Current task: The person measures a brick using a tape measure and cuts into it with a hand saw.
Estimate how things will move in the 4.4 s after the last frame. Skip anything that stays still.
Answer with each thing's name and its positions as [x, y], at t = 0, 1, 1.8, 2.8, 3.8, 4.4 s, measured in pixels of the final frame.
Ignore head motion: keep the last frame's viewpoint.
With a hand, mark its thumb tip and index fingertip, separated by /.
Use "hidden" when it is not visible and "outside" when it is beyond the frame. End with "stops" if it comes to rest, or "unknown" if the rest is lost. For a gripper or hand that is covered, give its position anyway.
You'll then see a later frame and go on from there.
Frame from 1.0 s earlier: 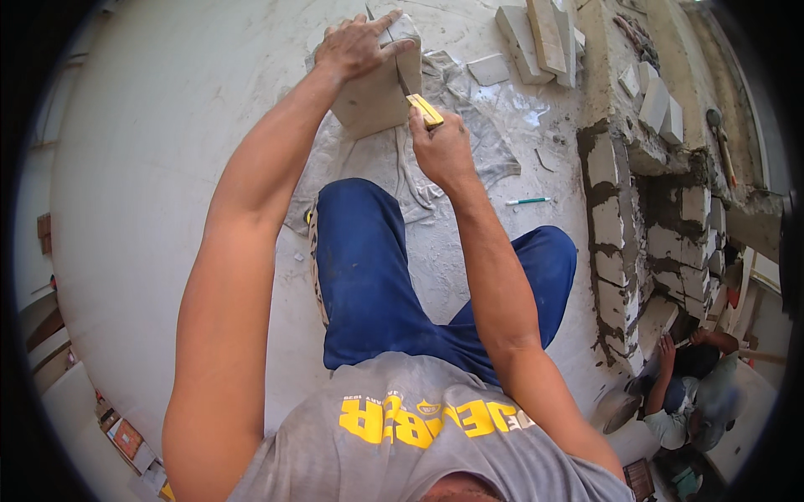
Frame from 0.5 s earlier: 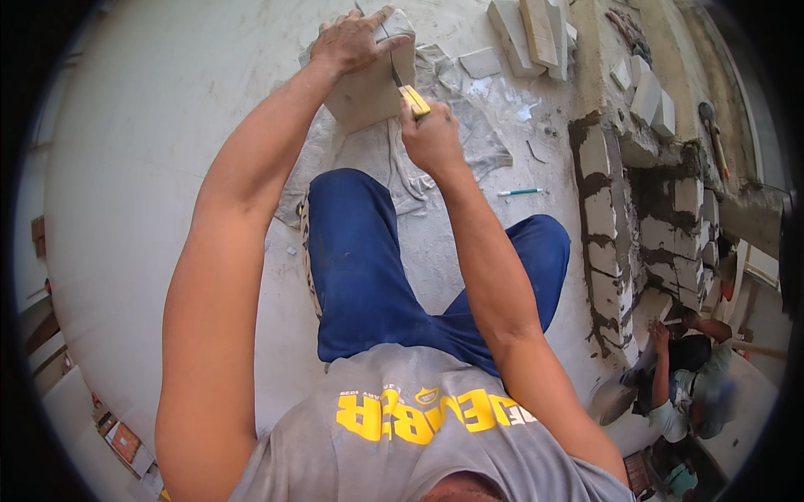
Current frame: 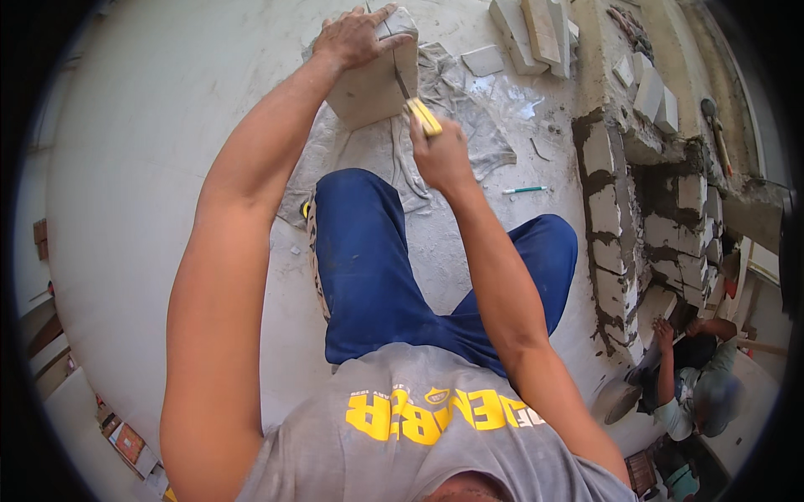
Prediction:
hand saw with yellow handle: [408, 98] [422, 142] [419, 86] [419, 109] [426, 153] [428, 141]
right hand: [413, 122]/[420, 131] [429, 180]/[434, 183] [424, 101]/[429, 109] [421, 134]/[425, 143] [437, 205]/[440, 202] [440, 185]/[441, 181]

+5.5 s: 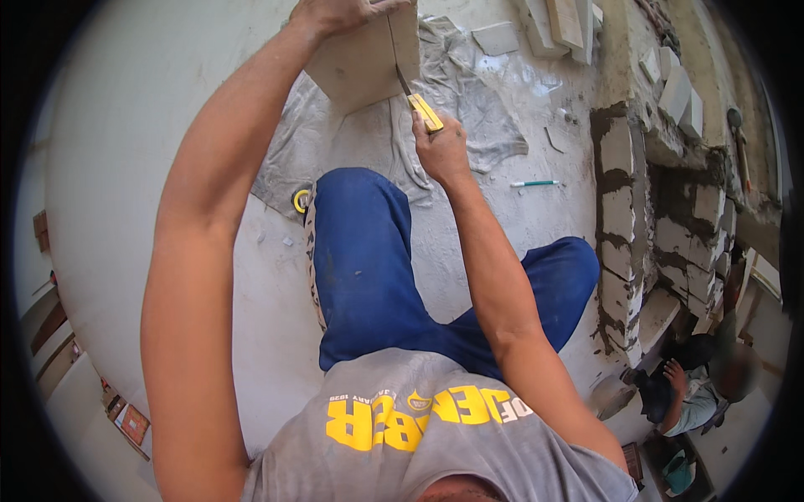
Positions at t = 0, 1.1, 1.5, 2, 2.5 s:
hand saw with yellow handle: [410, 94] [430, 165] [404, 88] [415, 101] [415, 101]
narrow slice of white brick: [406, 43] [406, 43] [406, 43] [445, 17] [493, 15]
left hand: [404, 3]/outside outside [386, 9]/outside [388, 32]/[379, 2] [363, 34]/[352, 7]
right hand: [417, 124]/[422, 131] [447, 207]/[445, 198] [403, 111]/[406, 107] [436, 43]/[465, 43] [468, 33]/[479, 40]

